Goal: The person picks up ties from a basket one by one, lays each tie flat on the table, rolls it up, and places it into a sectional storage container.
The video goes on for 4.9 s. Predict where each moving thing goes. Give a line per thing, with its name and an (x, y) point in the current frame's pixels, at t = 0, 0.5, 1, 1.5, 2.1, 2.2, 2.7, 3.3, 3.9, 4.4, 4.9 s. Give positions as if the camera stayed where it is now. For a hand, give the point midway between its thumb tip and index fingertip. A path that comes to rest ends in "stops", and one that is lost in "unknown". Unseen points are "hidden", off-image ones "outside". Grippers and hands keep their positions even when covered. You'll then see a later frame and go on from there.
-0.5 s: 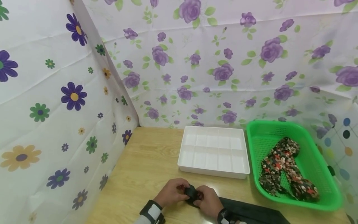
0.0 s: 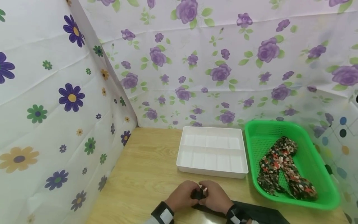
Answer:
black necktie: (198, 194) (199, 200) (199, 200) (202, 198) (208, 202) (209, 203) (211, 205) (209, 205) (210, 205) (215, 208) (213, 208)
left hand: (196, 194) (192, 198) (192, 197) (197, 195) (204, 201) (205, 202) (205, 202) (204, 201) (207, 201) (214, 207) (205, 208)
right hand: (195, 193) (200, 199) (201, 201) (202, 202) (208, 199) (209, 201) (213, 207) (213, 208) (211, 203) (213, 204) (214, 209)

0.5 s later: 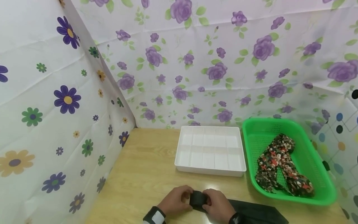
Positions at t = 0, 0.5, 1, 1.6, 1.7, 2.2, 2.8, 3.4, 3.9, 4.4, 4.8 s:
black necktie: (197, 199) (198, 199) (201, 197) (206, 200) (208, 202) (209, 204) (208, 204) (208, 203) (213, 207) (211, 207) (210, 203)
left hand: (191, 198) (191, 196) (195, 195) (203, 200) (204, 201) (204, 201) (202, 200) (205, 200) (213, 206) (204, 207) (205, 204)
right hand: (199, 198) (200, 200) (201, 201) (207, 198) (207, 200) (212, 206) (212, 207) (209, 202) (212, 203) (213, 208) (213, 208)

